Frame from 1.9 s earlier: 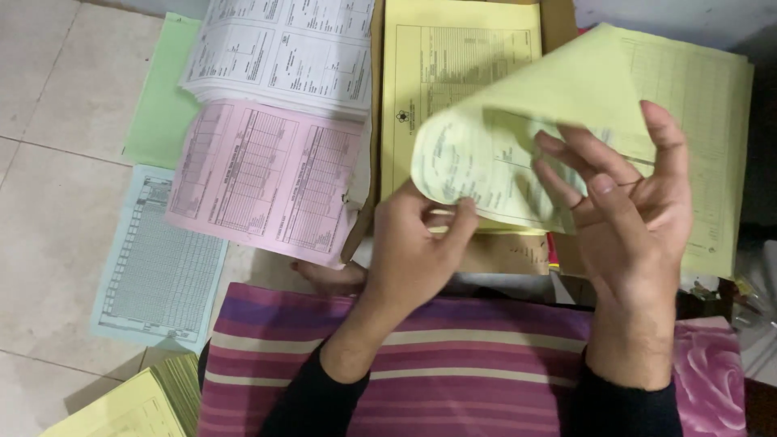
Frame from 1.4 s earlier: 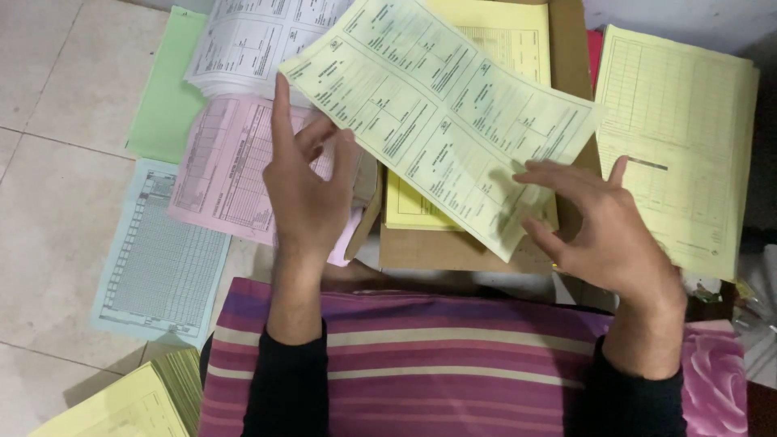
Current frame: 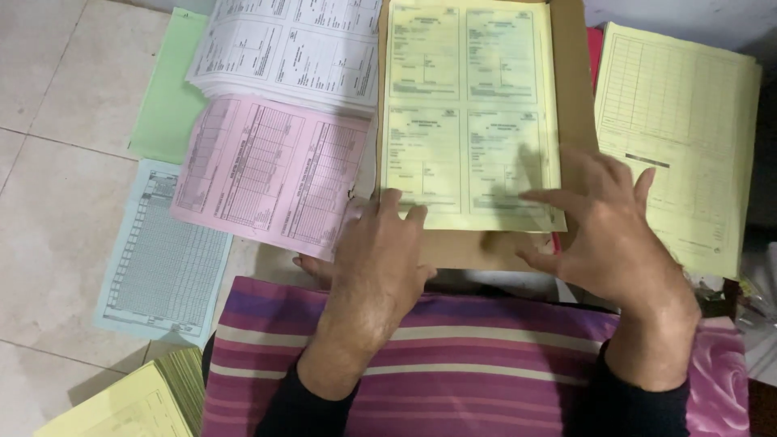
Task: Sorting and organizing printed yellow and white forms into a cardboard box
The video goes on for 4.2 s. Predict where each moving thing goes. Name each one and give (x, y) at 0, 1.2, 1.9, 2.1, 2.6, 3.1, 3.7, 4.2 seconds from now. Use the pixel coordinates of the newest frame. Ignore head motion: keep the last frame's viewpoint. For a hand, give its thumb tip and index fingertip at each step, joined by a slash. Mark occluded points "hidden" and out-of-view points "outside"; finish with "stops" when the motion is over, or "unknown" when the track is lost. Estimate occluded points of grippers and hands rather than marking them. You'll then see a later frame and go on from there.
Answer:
left hand: (435, 276)/(417, 209) (393, 229)/(403, 196) (394, 252)/(401, 199) (396, 238)/(404, 197) (411, 234)/(408, 183) (417, 240)/(405, 187) (449, 250)/(460, 201) (450, 241)/(458, 198)
right hand: (521, 262)/(523, 204) (522, 236)/(561, 168) (518, 214)/(559, 158) (523, 195)/(562, 155) (539, 180)/(553, 156) (518, 246)/(553, 153) (566, 197)/(611, 115) (605, 221)/(634, 160)

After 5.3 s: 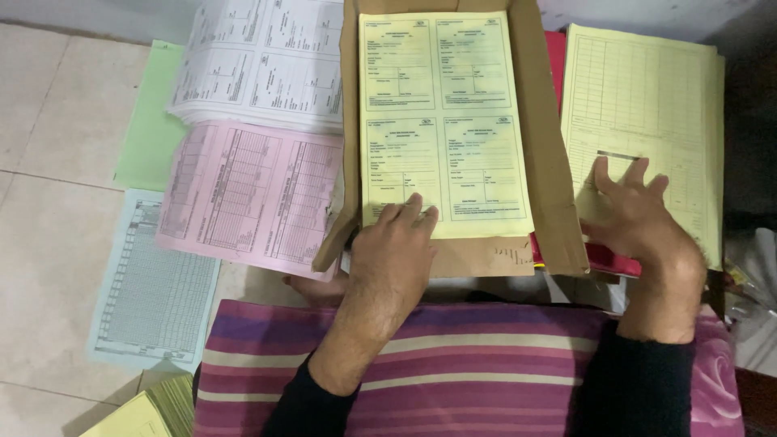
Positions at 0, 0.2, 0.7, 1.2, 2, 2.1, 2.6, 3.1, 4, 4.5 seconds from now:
yellow form with black bar: (640, 140) (640, 140) (639, 136) (637, 138) (627, 140) (626, 140) (600, 152) (446, 138) (429, 239) (430, 225)
left hand: (432, 251)/(432, 211) (430, 252)/(429, 211) (435, 253)/(431, 210) (435, 249)/(432, 211) (437, 250)/(431, 208) (437, 249)/(431, 207) (521, 314)/(505, 194) (355, 163)/(371, 180) (469, 266)/(457, 187) (476, 351)/(493, 231)
right hand: (581, 230)/(598, 166) (574, 226)/(593, 165) (607, 209)/(595, 168) (577, 223)/(589, 172) (598, 208)/(601, 159) (604, 201)/(615, 162) (646, 164)/(655, 88) (611, 135)/(654, 90) (453, 238)/(453, 175) (473, 236)/(460, 176)

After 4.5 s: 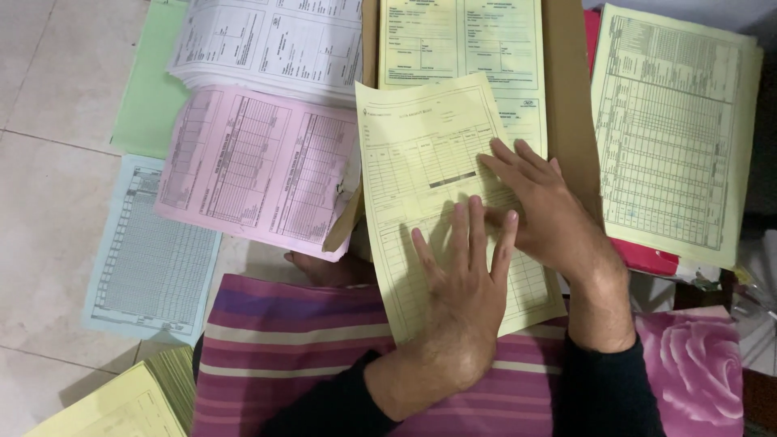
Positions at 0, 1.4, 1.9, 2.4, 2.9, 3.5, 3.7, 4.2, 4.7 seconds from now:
yellow form with black bar: (454, 204) (454, 95) (458, 82) (464, 69) (467, 67) (468, 68) (468, 77) (465, 89) (465, 89)
left hand: (481, 337)/(513, 215) (466, 228)/(478, 219) (420, 240)/(398, 167) (389, 251)/(394, 156) (399, 244)/(395, 158) (420, 225)/(394, 158) (421, 222)/(391, 162) (434, 226)/(426, 178) (429, 226)/(427, 163)
right hand: (489, 220)/(481, 156) (556, 147)/(557, 129) (527, 209)/(546, 156) (515, 227)/(525, 146) (516, 219)/(519, 138) (505, 222)/(525, 102) (537, 172)/(601, 65) (602, 215)/(619, 119) (586, 213)/(629, 133)

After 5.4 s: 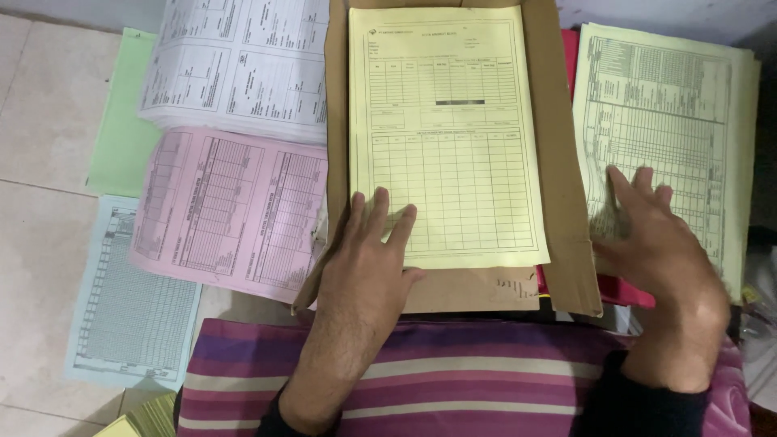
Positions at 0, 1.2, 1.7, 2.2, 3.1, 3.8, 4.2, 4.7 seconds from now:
pale yellow dense-table form: (662, 155) (649, 136) (516, 300) (484, 265) (654, 164) (653, 168) (646, 195) (670, 257)
pale yellow three-table form: hidden hidden hidden (381, 282) (470, 284) (402, 397) outside outside
left hand: (421, 275)/(409, 207) (480, 317)/(447, 224) (408, 318)/(409, 289) (408, 324)/(385, 286) (405, 331)/(388, 296) (285, 396)/(303, 364) outside/(256, 436) outside
right hand: (585, 247)/(616, 166) (662, 201)/(698, 206) (427, 389)/(420, 389) (538, 336)/(581, 319) (726, 282)/(756, 277) (742, 262)/(753, 228) (741, 273)/(774, 245) (485, 337)/(536, 237)

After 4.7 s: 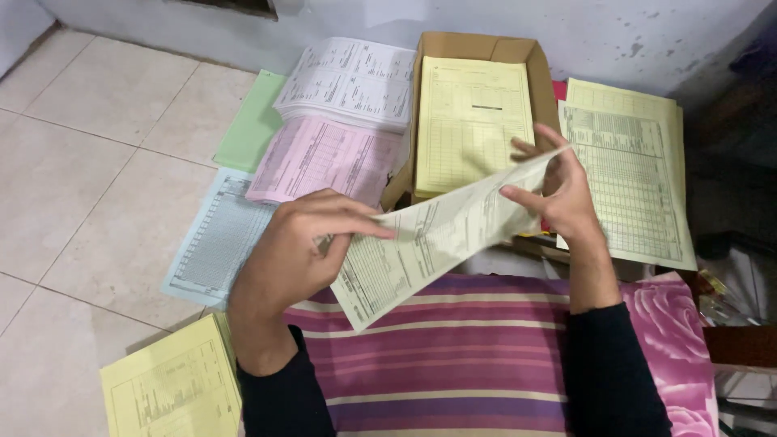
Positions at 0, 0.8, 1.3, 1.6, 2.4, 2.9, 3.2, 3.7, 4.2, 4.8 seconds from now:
pale yellow three-table form: (437, 233) (474, 172) (464, 173) (474, 175) (478, 149) (478, 135) (477, 132) (479, 128) stops
left hand: (344, 232)/(392, 236) (502, 225)/(453, 192) (452, 219)/(451, 184) (443, 217)/(442, 183) (443, 245)/(425, 197) (425, 207)/(420, 187) (428, 207)/(423, 191) (427, 199)/(425, 186) stops
right hand: (505, 194)/(534, 127) (534, 241)/(523, 246) (516, 239)/(508, 246) (535, 222)/(532, 236) (535, 212)/(520, 225) (519, 221)/(543, 199) (518, 213)/(535, 198) (523, 205)/(533, 195) (551, 210)/(559, 203) (585, 267)/(593, 229)

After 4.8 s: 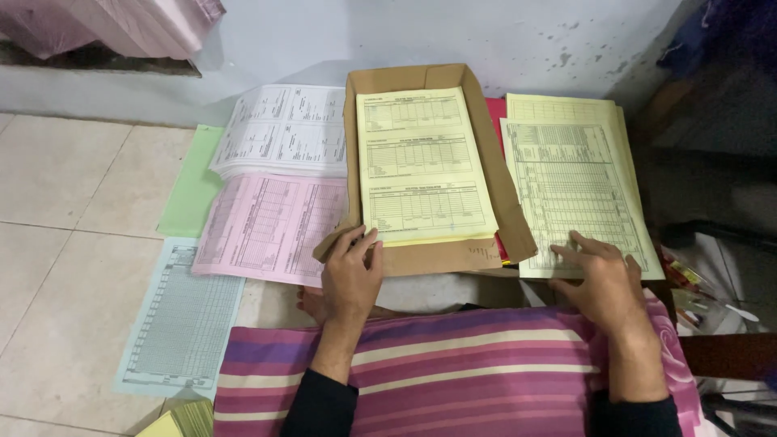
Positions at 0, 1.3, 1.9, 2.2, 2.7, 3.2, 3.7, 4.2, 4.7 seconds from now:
pale yellow dense-table form: (573, 194) (435, 167) (423, 173) (425, 169) stops
left hand: (378, 244)/(375, 230) (381, 248)/(361, 215) (390, 255)/(370, 221) (397, 256)/(372, 223) (387, 245)/(376, 233) (392, 240)/(377, 231) (459, 326)/(441, 312) (446, 302)/(449, 306) (477, 296)/(486, 290)
right hand: (553, 287)/(554, 247) (423, 232)/(405, 219) (423, 258)/(425, 217) (427, 253)/(429, 216) (435, 244)/(435, 215) (432, 241)/(438, 211) (428, 238)/(436, 207) (532, 172)/(531, 134) (532, 230)/(550, 167)

